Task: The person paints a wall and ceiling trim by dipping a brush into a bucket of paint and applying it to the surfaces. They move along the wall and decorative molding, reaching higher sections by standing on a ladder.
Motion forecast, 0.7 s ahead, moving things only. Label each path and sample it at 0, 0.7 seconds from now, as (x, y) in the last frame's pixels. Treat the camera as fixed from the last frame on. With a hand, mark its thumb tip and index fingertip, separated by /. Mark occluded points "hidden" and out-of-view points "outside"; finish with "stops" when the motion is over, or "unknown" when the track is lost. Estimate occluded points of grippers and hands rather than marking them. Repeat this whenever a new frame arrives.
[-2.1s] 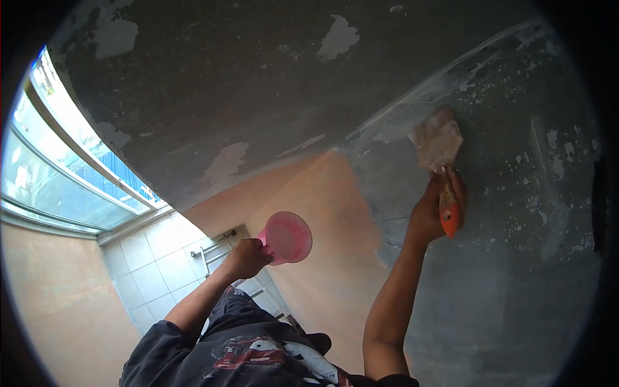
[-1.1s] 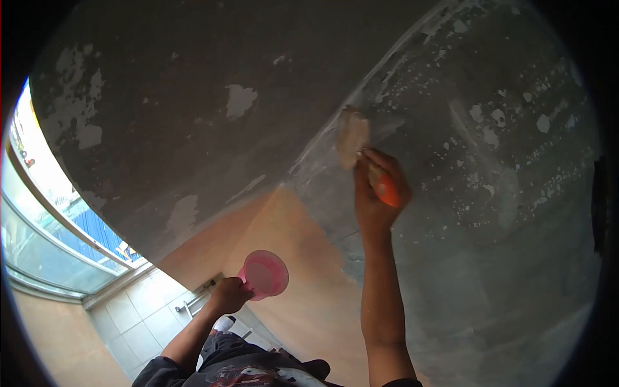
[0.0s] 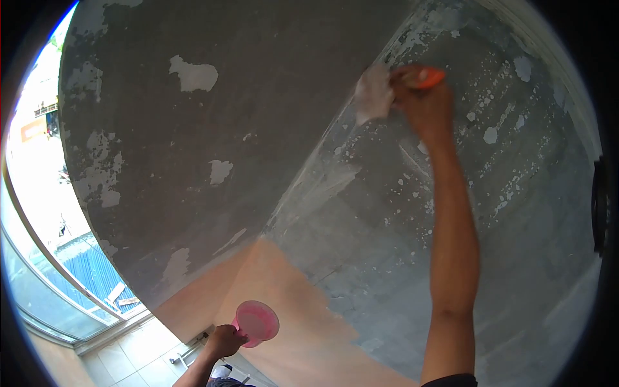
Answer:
wide paintbrush with orange-tipped handle: (395, 85) (465, 1)
right hand: (396, 78)/(395, 76) outside/(476, 2)

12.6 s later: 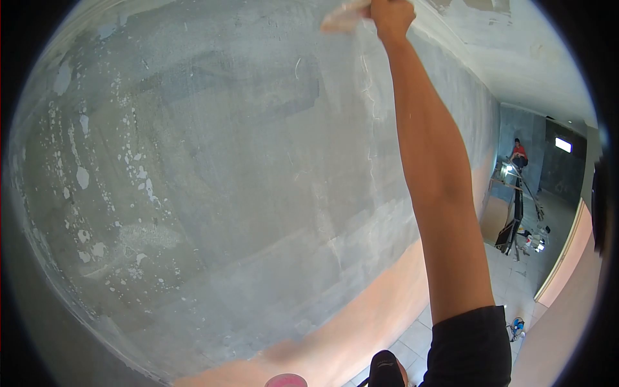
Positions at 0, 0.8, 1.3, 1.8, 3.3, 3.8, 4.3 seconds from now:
wide paintbrush with orange-tipped handle: hidden hidden (363, 135) (372, 158) (391, 262) (397, 192) (404, 174)
pink plastic paint dipper: hidden hidden outside (291, 385) (303, 370) (308, 370) (312, 368)

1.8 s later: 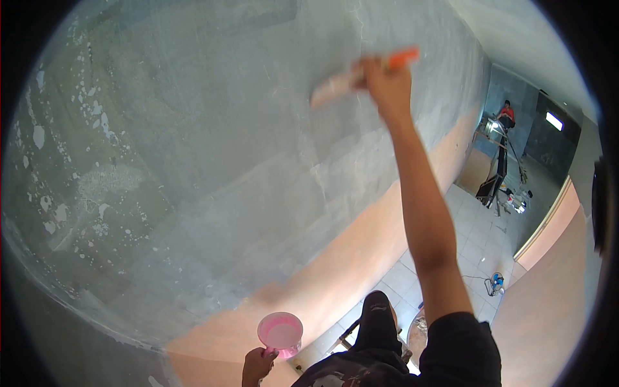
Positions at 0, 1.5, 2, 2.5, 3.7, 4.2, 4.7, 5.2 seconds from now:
wide paintbrush with orange-tipped handle: (362, 75) (380, 195) (388, 118) (396, 99) (336, 266) (292, 300) (291, 291) (292, 303)
pink plastic paint dipper: (280, 334) (292, 316) (296, 316) (300, 313) (298, 307) (289, 319) stops
left hand: (277, 352)/(272, 360) (287, 341)/(282, 347) (290, 342)/(285, 346) (294, 338)/(287, 343) (296, 334)/(287, 338) (292, 341)/(286, 345) stops
right hand: (369, 62)/(360, 65) (387, 182)/(379, 181) (400, 116)/(390, 112) (401, 94)/(393, 93) (329, 270)/(336, 262) (286, 302)/(291, 296) (286, 292)/(290, 285) (287, 307)/(293, 301)

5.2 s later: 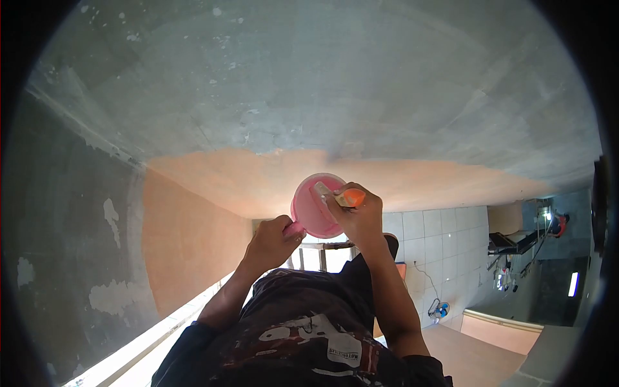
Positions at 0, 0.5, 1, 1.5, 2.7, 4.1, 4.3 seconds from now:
wide paintbrush with orange-tipped handle: (338, 197) (337, 195) (356, 191) (352, 195) (339, 192) (366, 201) (363, 202)
pink plastic paint dipper: (320, 205) (328, 204) (337, 206) (341, 205) (327, 205) (343, 211) (348, 210)
left hand: (302, 233)/(290, 233) (309, 231)/(297, 231) (317, 232)/(302, 230) (320, 233)/(306, 229) (306, 234)/(294, 231) (317, 232)/(308, 225) (322, 232)/(313, 224)
right hand: (330, 198)/(340, 196) (330, 198)/(340, 197) (349, 194)/(359, 190) (344, 205)/(349, 194) (335, 195)/(341, 194) (361, 204)/(365, 203) (360, 204)/(364, 202)

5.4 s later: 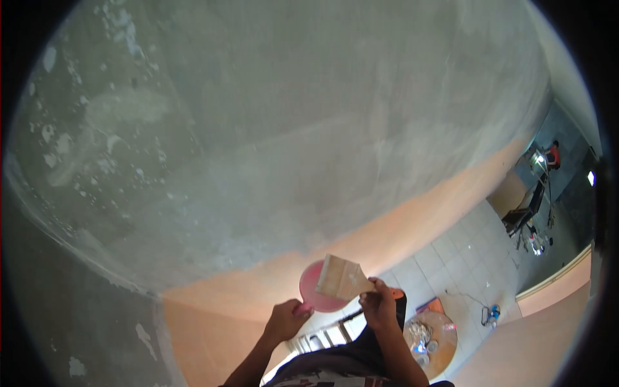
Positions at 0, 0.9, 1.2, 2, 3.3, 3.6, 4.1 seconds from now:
wide paintbrush with orange-tipped handle: (358, 283) outside (414, 104) (437, 104) hidden (373, 183) (464, 32)
pink plastic paint dipper: (323, 286) (330, 288) (334, 291) (335, 293) (330, 290) (321, 292) (323, 289)
right hand: (380, 282)/(371, 279) outside (434, 110)/(431, 107) (456, 90)/(449, 90) unknown

